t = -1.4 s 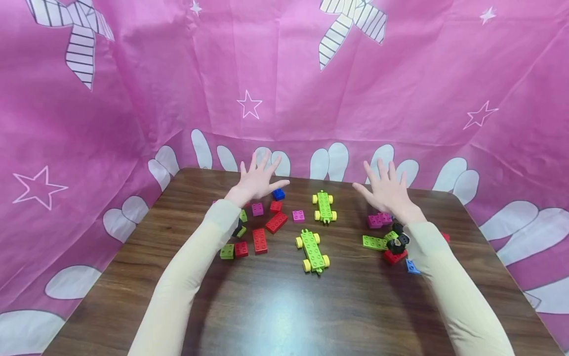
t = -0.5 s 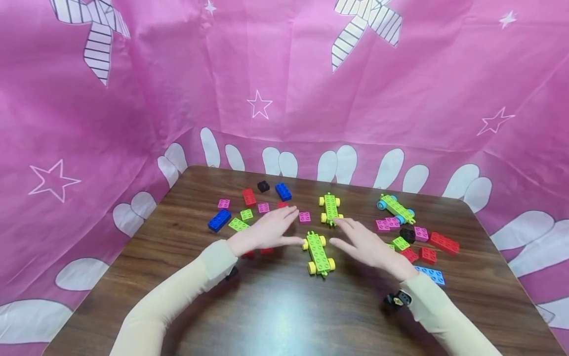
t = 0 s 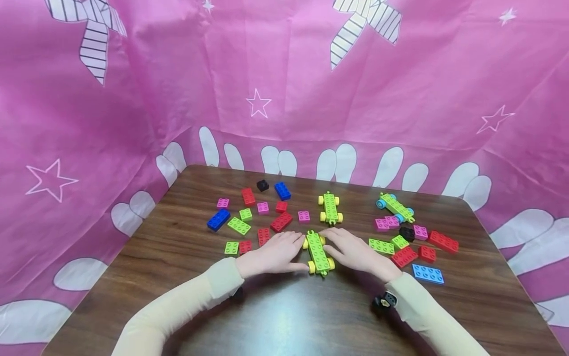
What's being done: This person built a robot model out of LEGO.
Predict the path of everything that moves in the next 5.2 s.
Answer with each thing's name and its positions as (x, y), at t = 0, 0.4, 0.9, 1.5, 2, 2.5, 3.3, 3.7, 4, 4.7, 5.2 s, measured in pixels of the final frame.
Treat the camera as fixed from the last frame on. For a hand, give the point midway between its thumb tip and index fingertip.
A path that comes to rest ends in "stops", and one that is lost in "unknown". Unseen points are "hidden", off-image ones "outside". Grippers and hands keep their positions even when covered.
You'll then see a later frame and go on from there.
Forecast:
small pink square brick: (304, 216) (304, 216) (304, 216) (304, 216) (304, 216) (304, 216) (304, 215) (309, 212) (315, 212) (319, 224) (320, 228)
right hand: (327, 243) (329, 244) (330, 243) (327, 243) (326, 238) (322, 213) (309, 218) (314, 215) (321, 214) (325, 227) (326, 232)

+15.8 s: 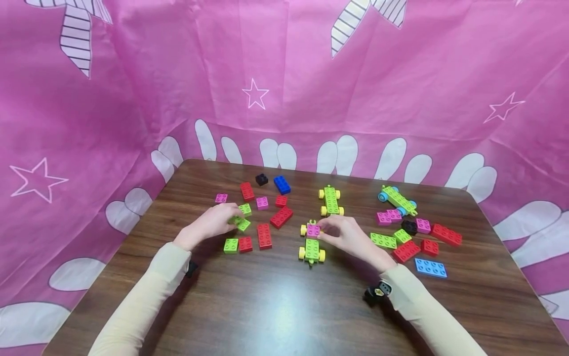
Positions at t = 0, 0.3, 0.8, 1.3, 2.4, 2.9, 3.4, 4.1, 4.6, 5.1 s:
lime green 2x4 plate: (239, 223) (239, 225) (240, 227) (240, 226) (266, 218) (289, 226) (303, 228) (306, 228) stops
left hand: (244, 225) (246, 228) (241, 227) (242, 230) (269, 223) (292, 230) (305, 232) (309, 232) (315, 233) (319, 232)

